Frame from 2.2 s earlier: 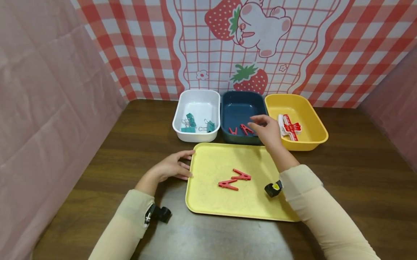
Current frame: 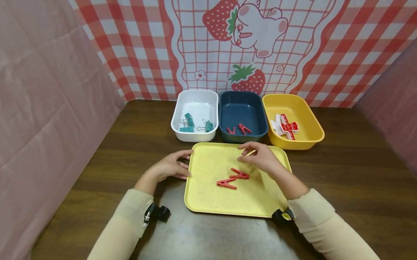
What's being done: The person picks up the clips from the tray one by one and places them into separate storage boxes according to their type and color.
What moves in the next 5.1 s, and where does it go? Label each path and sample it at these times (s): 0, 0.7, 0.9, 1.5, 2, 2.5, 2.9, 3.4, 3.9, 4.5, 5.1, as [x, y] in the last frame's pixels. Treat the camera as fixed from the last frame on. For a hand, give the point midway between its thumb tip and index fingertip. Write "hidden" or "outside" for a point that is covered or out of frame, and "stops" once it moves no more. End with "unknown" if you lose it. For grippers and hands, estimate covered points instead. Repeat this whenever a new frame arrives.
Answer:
red plastic clothespin: [240, 175] [240, 175] [240, 175] [237, 173] [237, 172] [238, 167] [241, 158] [246, 148] [247, 139] [249, 128] [249, 121]
right hand: [242, 154] [239, 164] [239, 168] [238, 174] [238, 172] [240, 167] [243, 159] [248, 147] [250, 137] [252, 127] [252, 121]

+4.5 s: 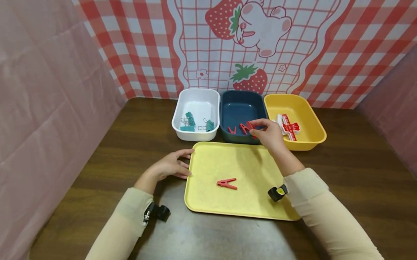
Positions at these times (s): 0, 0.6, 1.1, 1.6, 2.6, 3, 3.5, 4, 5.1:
red plastic clothespin: [251, 128] [251, 121] [250, 119] [237, 131] stops
right hand: [253, 127] [254, 121] [253, 119] [254, 118] [253, 123] [251, 128] [250, 135] [246, 143] [232, 179]

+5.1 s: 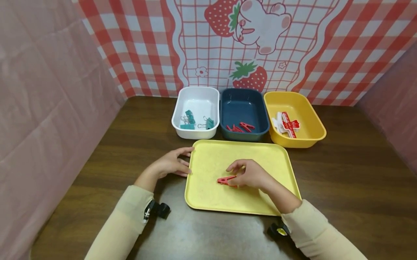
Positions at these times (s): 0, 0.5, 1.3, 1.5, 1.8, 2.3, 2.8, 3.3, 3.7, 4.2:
red plastic clothespin: [226, 181] [226, 180] [228, 173] [229, 171] [231, 167] [233, 158] [237, 151] [240, 143] [243, 136] [248, 129]
right hand: [232, 177] [233, 182] [236, 176] [236, 174] [238, 171] [239, 162] [243, 154] [245, 146] [250, 140] [251, 132]

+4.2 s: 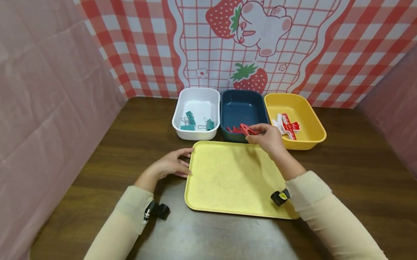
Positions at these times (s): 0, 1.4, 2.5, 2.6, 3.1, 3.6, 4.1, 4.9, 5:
red plastic clothespin: [248, 131] [246, 118] [247, 126] stops
right hand: [251, 133] [250, 120] [251, 115] [251, 115] [253, 118] [254, 123] [256, 129] [261, 139] [263, 139]

